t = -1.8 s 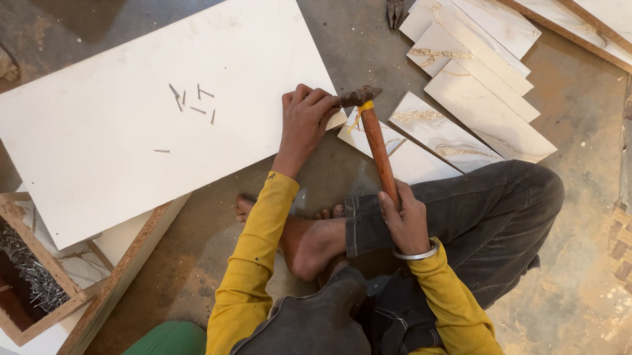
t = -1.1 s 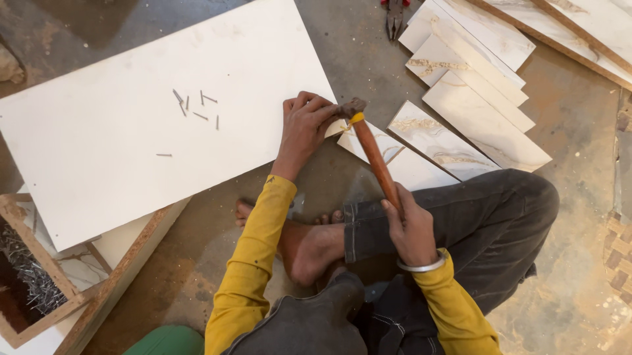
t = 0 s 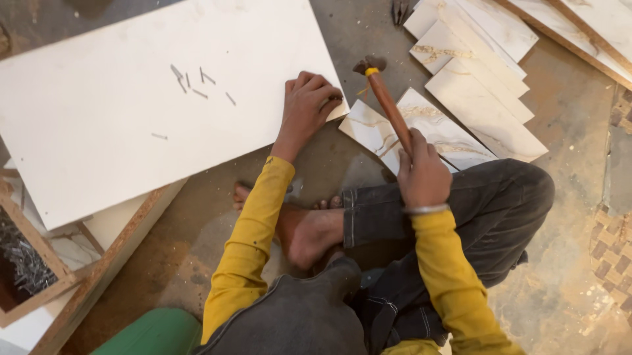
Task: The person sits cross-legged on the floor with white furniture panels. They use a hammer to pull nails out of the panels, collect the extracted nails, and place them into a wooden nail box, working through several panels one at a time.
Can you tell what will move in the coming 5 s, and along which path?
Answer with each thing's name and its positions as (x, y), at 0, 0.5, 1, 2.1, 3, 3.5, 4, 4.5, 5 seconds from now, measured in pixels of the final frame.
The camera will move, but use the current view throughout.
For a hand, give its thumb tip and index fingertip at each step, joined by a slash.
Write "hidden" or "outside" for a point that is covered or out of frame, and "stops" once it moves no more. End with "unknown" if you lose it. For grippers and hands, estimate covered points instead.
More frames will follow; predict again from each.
wooden-handled hammer: (390, 111) (379, 134) (392, 132) (405, 90) (405, 90) (405, 90) (402, 85) (397, 101) (390, 121)
left hand: (339, 101)/(337, 98) (318, 101)/(329, 64) (327, 98)/(339, 93) (328, 97)/(337, 83) (335, 88)/(340, 80) (335, 89)/(340, 81) (340, 85)/(337, 78) (332, 83)/(336, 78) (327, 83)/(338, 76)
right hand: (402, 152)/(413, 133) (398, 173)/(403, 176) (398, 173)/(406, 173) (341, 125)/(347, 99) (350, 120)/(352, 108) (349, 120)/(351, 109) (391, 120)/(412, 88) (409, 130)/(412, 137) (407, 154)/(415, 145)

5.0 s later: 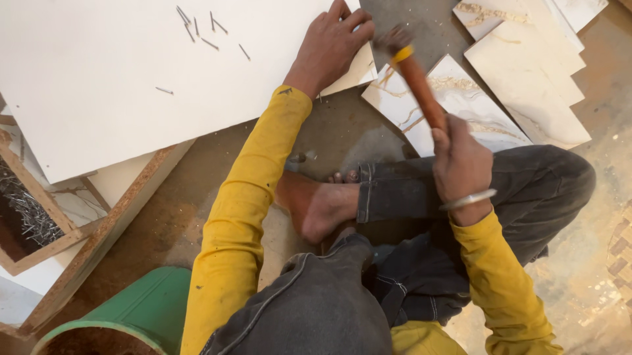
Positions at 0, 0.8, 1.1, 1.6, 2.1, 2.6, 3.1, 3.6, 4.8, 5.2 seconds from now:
wooden-handled hammer: (422, 91) (395, 103) (475, 109) (416, 109) (427, 74) (442, 86) stops
large white panel: (182, 43) (182, 43) (182, 43) (182, 43) (182, 43) (182, 43) (178, 31) (183, 55) (188, 53) (189, 35)
left hand: (353, 40)/(367, 32) (351, 40)/(364, 30) (349, 41)/(364, 35) (349, 40)/(363, 36) (343, 66)/(350, 44) (301, 141)/(310, 127) outside outside outside unknown
right hand: (436, 130)/(446, 120) (406, 133)/(410, 130) (457, 150)/(440, 140) (409, 138)/(420, 131) (432, 112)/(438, 105) (368, 89)/(377, 70) (377, 82)/(374, 52) outside (333, 4)/outside (359, 118)/(368, 65)

